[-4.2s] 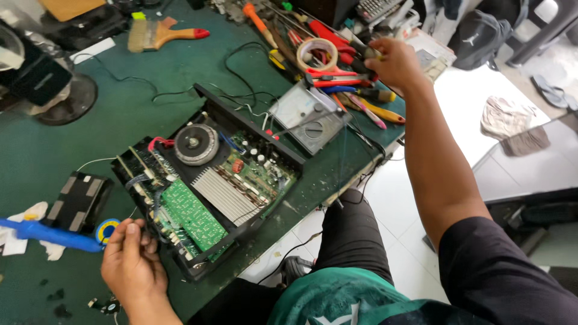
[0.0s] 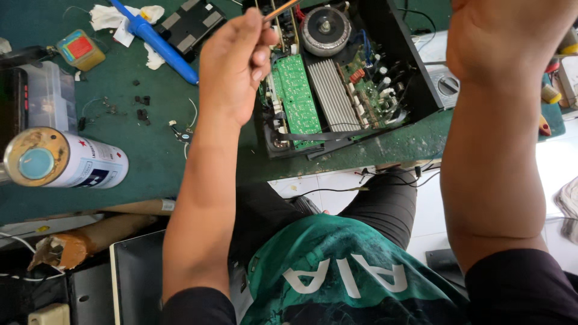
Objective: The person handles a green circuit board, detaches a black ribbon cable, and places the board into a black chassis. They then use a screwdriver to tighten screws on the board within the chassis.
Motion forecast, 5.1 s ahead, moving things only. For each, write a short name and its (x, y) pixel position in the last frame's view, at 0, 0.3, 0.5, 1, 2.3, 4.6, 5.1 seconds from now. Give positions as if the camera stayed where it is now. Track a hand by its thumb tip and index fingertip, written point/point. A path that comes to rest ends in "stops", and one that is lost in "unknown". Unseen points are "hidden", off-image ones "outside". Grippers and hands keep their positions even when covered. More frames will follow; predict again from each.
long metal-shaft screwdriver: (285, 7) outside (399, 8) (358, 23) (337, 27) hidden (331, 46)
left hand: (255, 25)/(269, 32) outside/(270, 16) (290, 60)/(292, 65) (280, 90)/(275, 103) (295, 87)/(296, 96) (295, 87)/(296, 88) (284, 84)/(283, 87)

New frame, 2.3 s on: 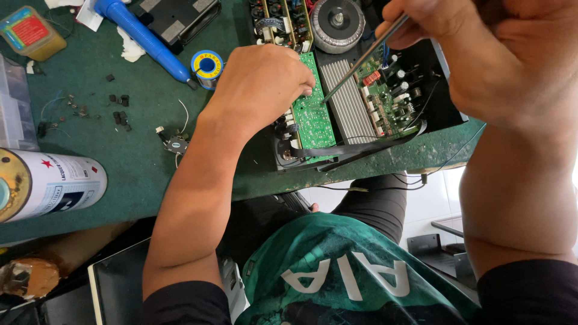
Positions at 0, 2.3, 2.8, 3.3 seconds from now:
long metal-shaft screwdriver: (384, 38) hidden (344, 43) hidden
left hand: (304, 90)/(304, 100) (304, 90)/(305, 91) (306, 98)/(301, 99) (269, 156)/(259, 154)

